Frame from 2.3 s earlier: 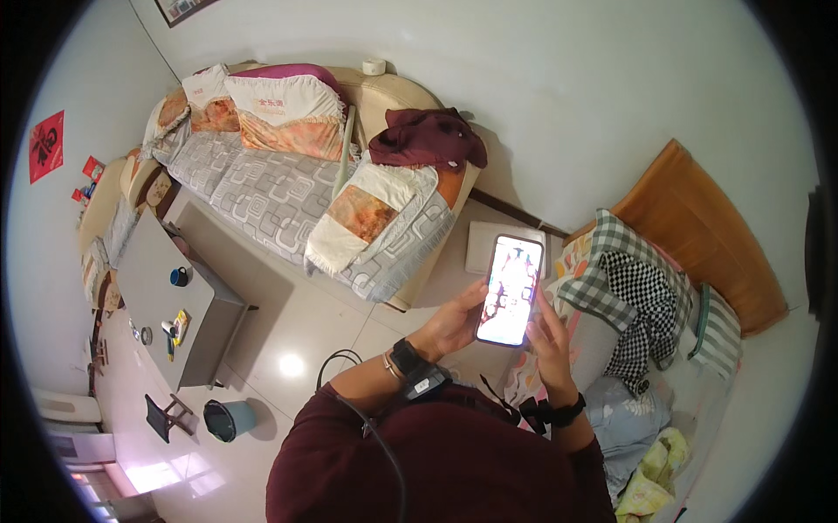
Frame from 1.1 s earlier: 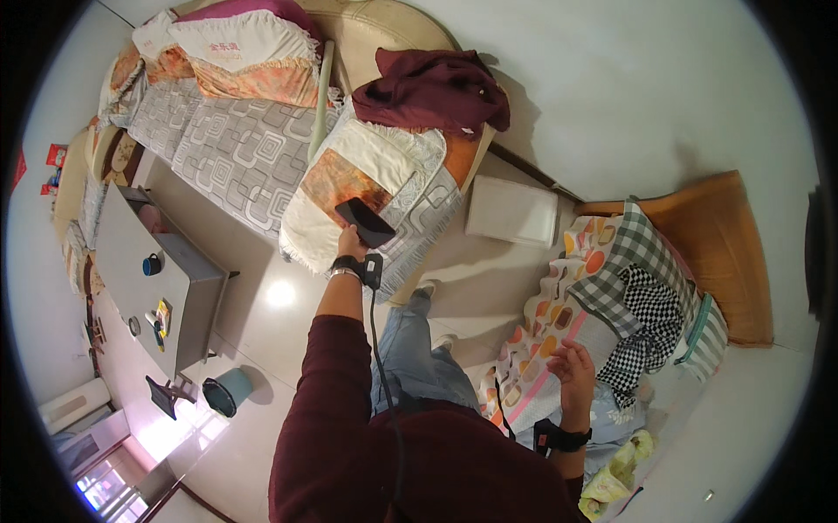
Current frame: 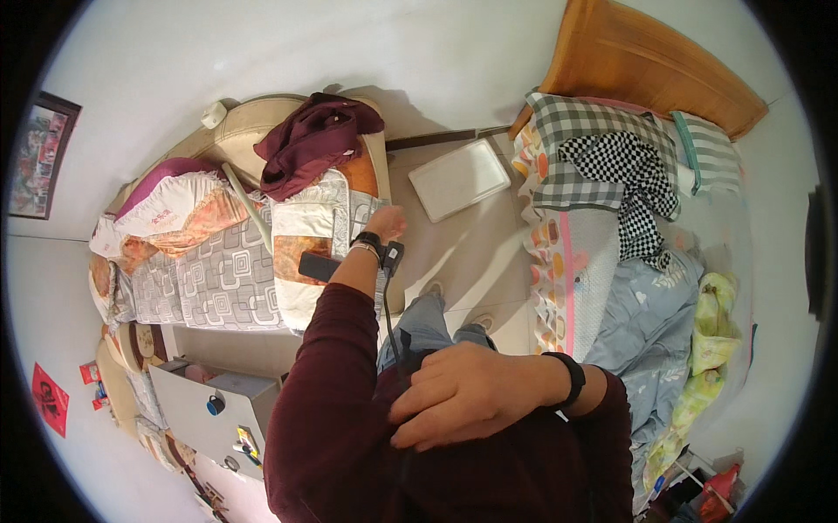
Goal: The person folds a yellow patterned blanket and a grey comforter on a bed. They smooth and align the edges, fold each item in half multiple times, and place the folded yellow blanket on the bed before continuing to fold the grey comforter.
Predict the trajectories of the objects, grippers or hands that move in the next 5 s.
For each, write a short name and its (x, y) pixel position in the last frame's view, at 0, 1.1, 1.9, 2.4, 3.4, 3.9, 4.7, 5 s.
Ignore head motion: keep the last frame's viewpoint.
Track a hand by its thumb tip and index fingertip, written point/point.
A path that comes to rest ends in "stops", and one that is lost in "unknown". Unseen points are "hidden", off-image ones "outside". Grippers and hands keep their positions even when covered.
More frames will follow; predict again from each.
left hand: (401, 207)/(402, 211) (408, 222)/(414, 226) (596, 218)/(595, 207) (590, 222)/(593, 211) (655, 184)/(649, 188) (637, 191)/(631, 195) (647, 189)/(639, 192) (642, 185)/(635, 189)
right hand: (427, 447)/(406, 437) (596, 364)/(592, 357) (614, 431)/(611, 426) (670, 333)/(664, 331) (741, 361)/(746, 351) (741, 360)/(746, 350) (751, 372)/(762, 354) (755, 369)/(758, 361)

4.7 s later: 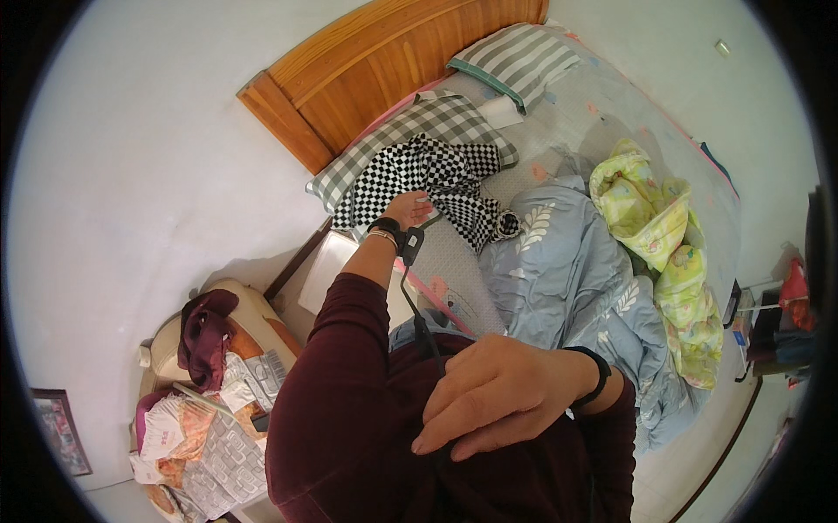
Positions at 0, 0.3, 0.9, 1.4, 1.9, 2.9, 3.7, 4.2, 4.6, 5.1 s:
black-and-white checkered garment: (424, 177) (424, 177) (424, 177) (424, 177) (424, 177) (393, 233) (179, 419) (229, 386) (229, 386) hidden
left hand: (423, 190)/(426, 195) (418, 189)/(422, 194) (412, 184)/(417, 188) (406, 165)/(412, 169) (437, 231)/(418, 223) (350, 246)/(350, 230) (179, 422)/(162, 413) (226, 356)/(218, 345) (353, 272)/(361, 266) (499, 276)/(494, 270)
right hand: (459, 456)/(424, 445) (447, 459)/(435, 451) (457, 481)/(455, 467) (478, 440)/(468, 419) (586, 356)/(579, 356) (576, 320)/(572, 325) (513, 320)/(508, 324) (447, 342)/(445, 342) (527, 401)/(520, 397) (563, 428)/(559, 423)

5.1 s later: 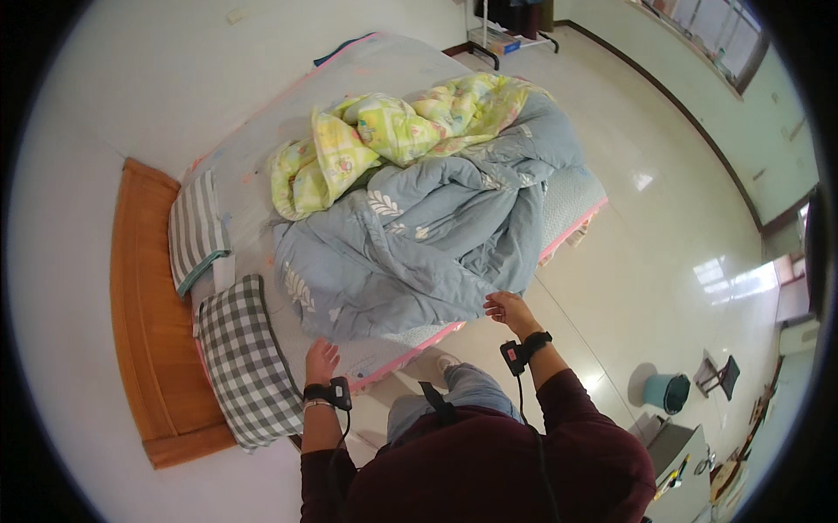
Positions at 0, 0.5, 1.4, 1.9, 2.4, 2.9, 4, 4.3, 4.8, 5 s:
yellow patterned blanket: (393, 133) (393, 133) (393, 133) (402, 145) (405, 149) (399, 213) (434, 203) (449, 171) (480, 183) (467, 183)
left hand: (320, 339)/(323, 337) (377, 262)/(365, 266) (385, 222)/(383, 224) (396, 141)/(372, 147) (378, 142)/(370, 138) (311, 338)/(317, 320) (295, 285)/(298, 285) (379, 127)/(388, 122) (513, 270)/(512, 261) (350, 203)/(350, 189)
right hand: (495, 296)/(490, 300) (551, 339)/(545, 341) (610, 214)/(603, 216) (587, 217)/(581, 221) (587, 218)/(581, 223) (521, 144)/(508, 144) (678, 106)/(683, 106) (676, 127)/(677, 127) (656, 199)/(642, 197) (633, 207)/(627, 199)

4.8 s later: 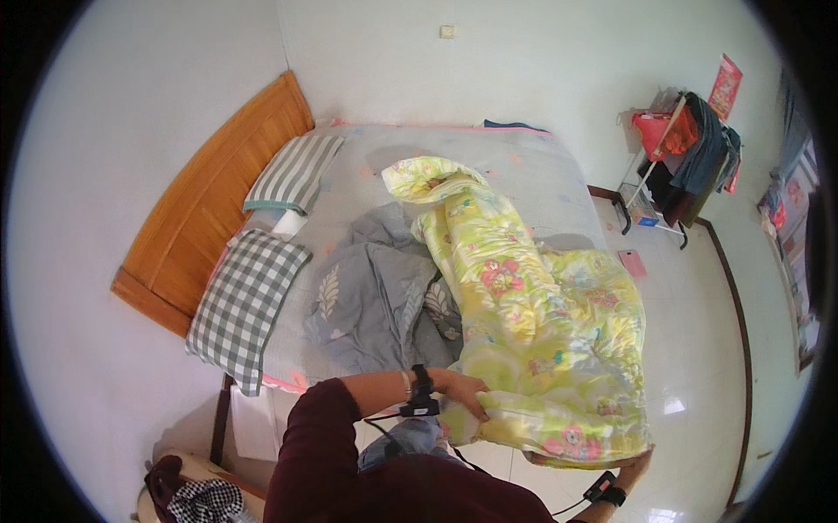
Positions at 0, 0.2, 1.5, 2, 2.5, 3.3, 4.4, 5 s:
yellow patterned blanket: (530, 327) (514, 327) (391, 323) (342, 168) (238, 398) (349, 343) (321, 298) (369, 304)
left hand: (481, 420)/(489, 412) (403, 280)/(413, 267) (218, 377)/(222, 377) (68, 186)/(62, 174) (79, 261)/(72, 250) (214, 387)/(205, 379) (235, 360)/(243, 365) (268, 322)/(257, 308)
right hand: (650, 443)/(642, 433) (623, 439)/(626, 429) (614, 430)/(605, 430) unknown

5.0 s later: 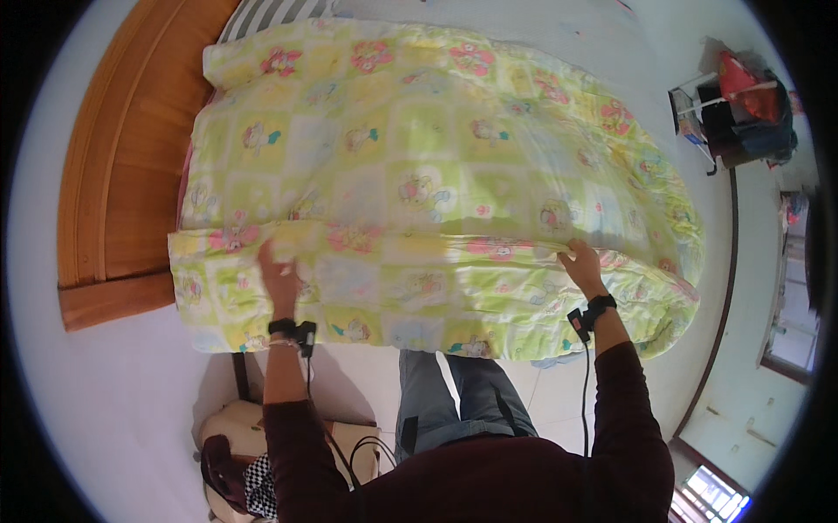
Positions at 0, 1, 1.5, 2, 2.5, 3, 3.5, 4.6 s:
yellow patterned blanket: (439, 203) (454, 160) (414, 141) (467, 199) (477, 228) (502, 268) (442, 250) (375, 235)
left hand: (293, 264)/(270, 246) (449, 209)/(425, 161) (433, 192)/(424, 168) (433, 213)/(421, 183) (327, 260)/(344, 246) (285, 266)/(307, 248) (263, 314)/(288, 288) (243, 281)/(230, 265)
right hand: (558, 258)/(567, 246) (525, 112)/(530, 101) (480, 76)/(486, 76) (517, 267)/(506, 255) (569, 204)/(559, 177) (614, 375)/(613, 369) (575, 322)/(575, 325) (625, 255)/(618, 267)

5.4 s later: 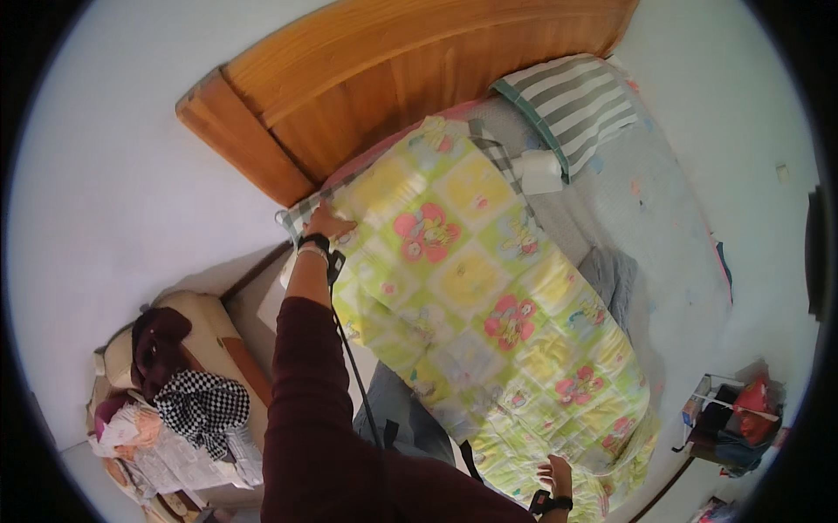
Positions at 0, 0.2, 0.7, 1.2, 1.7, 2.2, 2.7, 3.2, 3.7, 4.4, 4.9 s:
yellow patterned blanket: (484, 314) (481, 311) (488, 312) (506, 347) (504, 357) (501, 352) (522, 382) (566, 418) (569, 414) (573, 412) (522, 353)
left hand: (352, 223)/(327, 201) (357, 235)/(346, 227) (363, 230)/(357, 221) (318, 216)/(328, 194) (316, 220)/(311, 209) (329, 205)/(323, 208) (371, 309)/(371, 284) (524, 434)/(532, 417) (477, 338)/(471, 326) (503, 347)/(502, 347) (377, 174)/(379, 183)
right hand: (553, 457)/(550, 458) (547, 446)/(542, 445) (539, 435)/(534, 433) (535, 419)/(548, 412) (519, 415)/(534, 404) (513, 414)/(532, 400) (517, 416)/(530, 402) (553, 425)/(558, 406) (550, 418)/(567, 411) (555, 424)/(570, 420) (473, 311)/(509, 302)

